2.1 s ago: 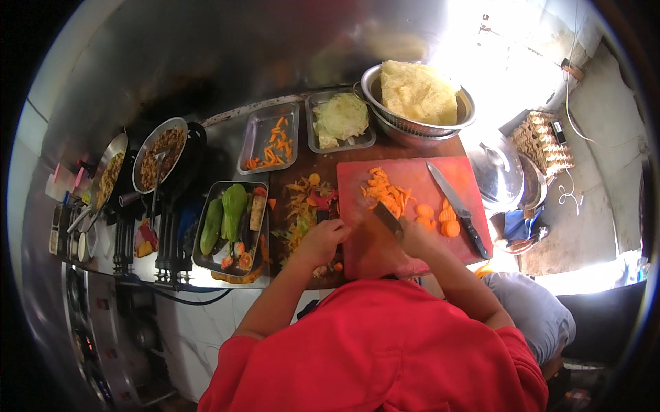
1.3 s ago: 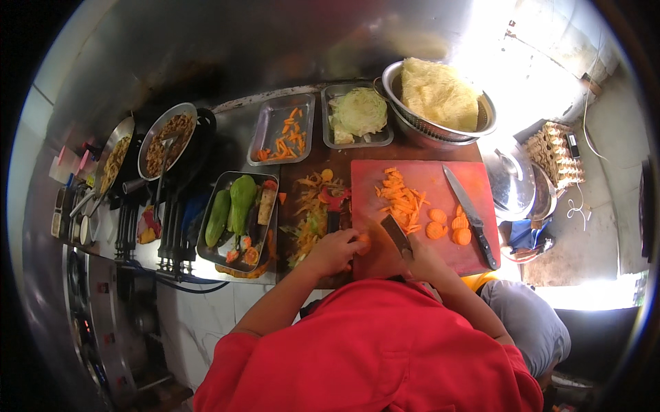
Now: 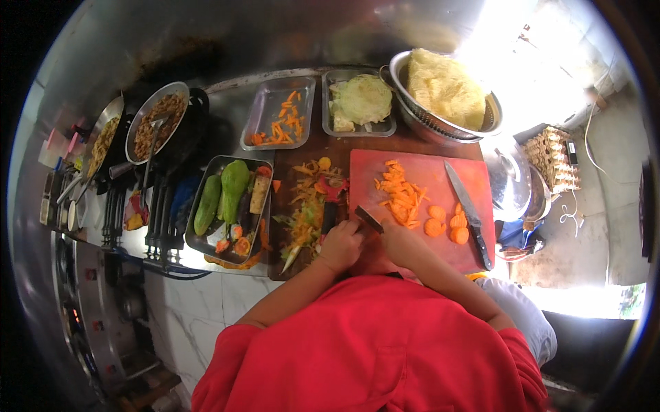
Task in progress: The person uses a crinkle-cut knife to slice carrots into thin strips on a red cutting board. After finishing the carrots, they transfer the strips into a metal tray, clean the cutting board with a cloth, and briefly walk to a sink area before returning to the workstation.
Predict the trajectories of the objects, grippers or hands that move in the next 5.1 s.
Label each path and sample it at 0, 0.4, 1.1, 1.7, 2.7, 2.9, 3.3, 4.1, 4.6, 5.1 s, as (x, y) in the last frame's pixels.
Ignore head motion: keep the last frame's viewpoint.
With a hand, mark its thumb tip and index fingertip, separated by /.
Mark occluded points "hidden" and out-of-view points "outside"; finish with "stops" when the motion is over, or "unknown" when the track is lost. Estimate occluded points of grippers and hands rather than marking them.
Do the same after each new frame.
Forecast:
crinkle-cut knife: (370, 219) (370, 221) (369, 225) (362, 222) (461, 211) (489, 212) (501, 221) (406, 254) (402, 208) (376, 217)
stack of carrot slices: hidden (366, 216) (367, 219) (367, 218) (367, 221) (382, 209) hidden hidden hidden hidden
stack of carrot slices: (436, 212) (436, 212) (436, 212) (436, 212) (436, 212) (436, 212) (436, 212) (366, 219) (376, 232) (377, 227)
left hand: (362, 241)/(369, 232) (365, 241)/(366, 234) (364, 245)/(368, 239) (360, 244)/(363, 241) (363, 234)/(364, 225) (375, 218)/(377, 209) (425, 210)/(425, 201) (365, 218)/(361, 207) (373, 244)/(374, 232) (382, 238)/(381, 231)
right hand: (384, 235)/(387, 231) (382, 237)/(386, 232) (381, 241)/(385, 236) (375, 240)/(378, 234) (462, 228)/(461, 220) (490, 227)/(489, 223) (500, 237)/(500, 234) (424, 259)/(425, 253) (418, 222)/(419, 216) (398, 232)/(396, 225)

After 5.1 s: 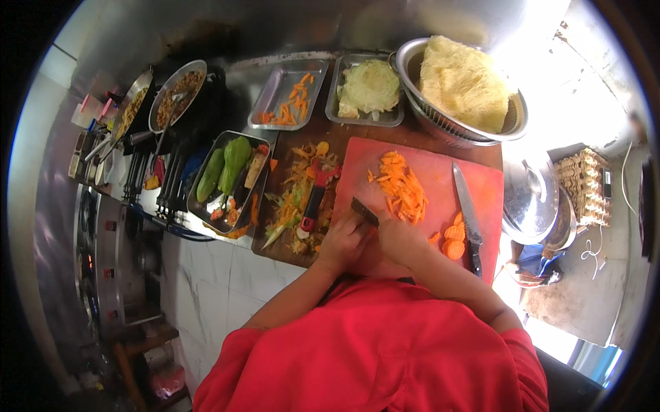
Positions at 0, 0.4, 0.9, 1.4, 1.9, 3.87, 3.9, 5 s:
crinkle-cut knife: (365, 212) (363, 216) (361, 217) (363, 218) (393, 205) (370, 221) (370, 219) (360, 221)
right hand: (385, 232)/(386, 224) (384, 234)/(386, 227) (382, 235)/(384, 228) (379, 234)/(383, 227) (403, 224)/(404, 215) (389, 240)/(393, 236) (389, 238)/(393, 235) (379, 239)/(382, 231)

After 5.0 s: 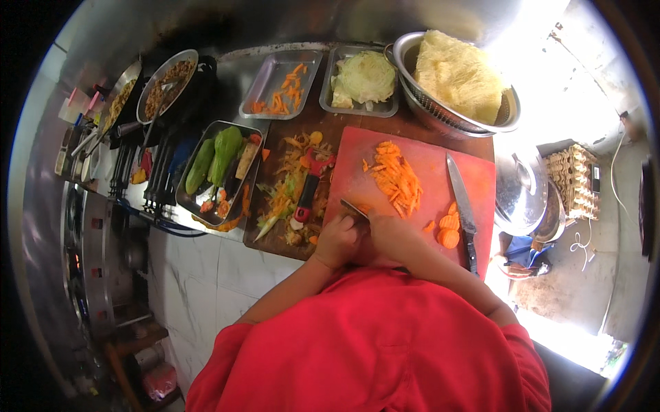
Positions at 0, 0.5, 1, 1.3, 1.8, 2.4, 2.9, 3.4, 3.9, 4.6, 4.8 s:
crinkle-cut knife: (356, 210) (354, 210) (343, 214) (349, 214) (450, 220) (491, 237) (495, 231) (454, 233) (403, 207) (381, 210) (380, 207)
stack of carrot slices: (449, 238) (449, 238) (449, 238) (449, 238) (449, 238) (449, 238) (452, 241) (389, 204) (363, 217) (372, 221) (372, 221)
left hand: (362, 232)/(366, 228) (359, 233)/(361, 230) (354, 236)/(356, 231) (348, 231)/(350, 227) (357, 223)/(357, 218) (415, 219)/(415, 213) (439, 247)/(447, 229) (377, 214)/(384, 204) (361, 229)/(360, 211) (370, 238)/(371, 229) (371, 237)/(373, 226)
right hand: (375, 228)/(378, 220) (372, 228)/(375, 223) (368, 235)/(368, 227) (367, 236)/(367, 227) (448, 240)/(448, 233) (487, 254)/(489, 242) (491, 248)/(493, 241) (457, 254)/(459, 249) (414, 222)/(418, 216) (396, 227)/(402, 224) (396, 229)/(401, 224)

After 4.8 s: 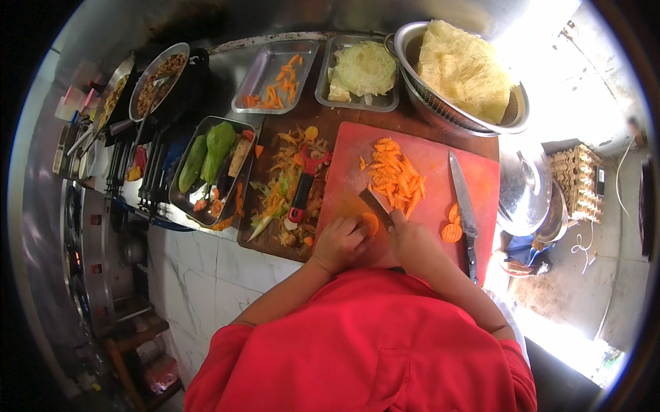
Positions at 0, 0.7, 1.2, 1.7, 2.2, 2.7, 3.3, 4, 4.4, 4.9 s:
crinkle-cut knife: (376, 208) (372, 214) (372, 218) (367, 222) (365, 220) (363, 217) (358, 216) (430, 234) (400, 230) (369, 224)
left hand: (367, 239)/(369, 228) (367, 239)/(369, 229) (368, 241)/(371, 231) (364, 240)/(369, 231) (362, 240)/(366, 232) (360, 237)/(362, 233) (356, 236)/(359, 231) (357, 229)/(357, 225) (360, 229)/(360, 224) (357, 235)/(362, 227)
right hand: (393, 231)/(399, 225) (387, 238)/(393, 231) (387, 239)/(393, 233) (384, 241)/(390, 233) (381, 239)/(387, 233) (380, 237)/(385, 231) (375, 236)/(379, 231) (440, 254)/(445, 249) (415, 247)/(418, 243) (386, 242)/(390, 236)

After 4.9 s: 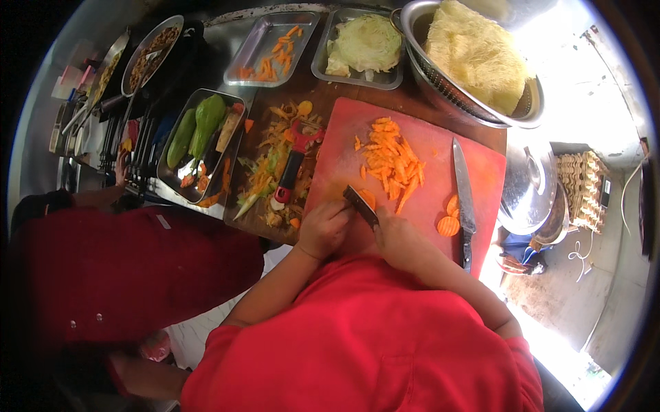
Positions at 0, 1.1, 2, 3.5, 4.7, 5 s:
crinkle-cut knife: (361, 207) (478, 235) (482, 224) (348, 187) (347, 175) (336, 179)
stack of carrot slices: (453, 206) hidden (415, 197) (339, 192) (336, 190) (342, 189)
stack of carrot slices: (448, 226) (457, 225) (403, 228) stops
left hand: (347, 217)/(352, 210) (448, 226)/(463, 195) (414, 205)/(412, 195) (344, 212)/(345, 201) (338, 205)/(339, 197) (342, 209)/(342, 202)
right hand: (377, 228)/(382, 221) (464, 258)/(484, 245) (474, 246)/(481, 235) (366, 210)/(373, 203) (358, 194)/(365, 183) (356, 206)/(361, 194)

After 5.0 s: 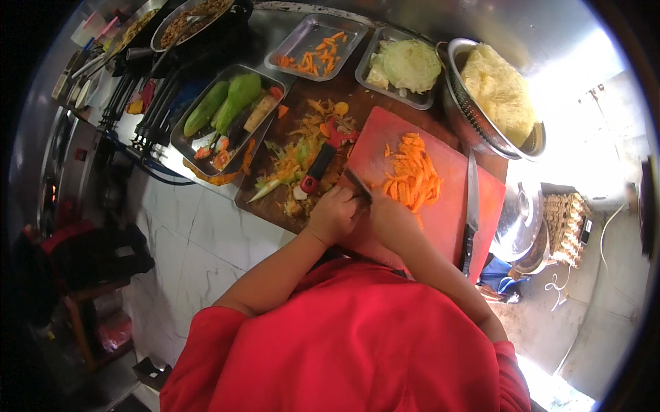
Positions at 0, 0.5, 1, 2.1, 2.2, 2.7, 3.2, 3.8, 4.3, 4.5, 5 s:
crinkle-cut knife: (358, 184) (361, 191) (473, 184) (388, 224) (387, 212) (382, 198) (375, 197) (368, 190) (366, 193) (367, 195) (363, 198)
stack of carrot slices: (365, 193) (373, 192) (381, 192) hidden hidden hidden hidden hidden hidden hidden hidden
stack of carrot slices: (426, 233) (426, 233) (426, 233) (367, 212) (366, 219) (379, 208) hidden hidden (380, 192) (380, 193) (375, 195)
left hand: (360, 212)/(362, 206) (358, 212)/(361, 207) (372, 213)/(382, 198) (354, 216)/(356, 195) (351, 222)/(357, 201) (364, 220)/(369, 208) (370, 220)/(375, 209) (368, 218)/(372, 209) (367, 220)/(371, 211) (366, 220)/(369, 213) (363, 220)/(366, 216)
right hand: (374, 212)/(378, 202) (374, 214)/(379, 205) (462, 210)/(466, 199) (403, 245)/(405, 238) (398, 234)/(401, 226) (394, 224)/(398, 216) (391, 219)/(396, 216) (384, 213)/(388, 210) (380, 214)/(386, 210) (383, 218)/(389, 211) (378, 222)/(383, 216)

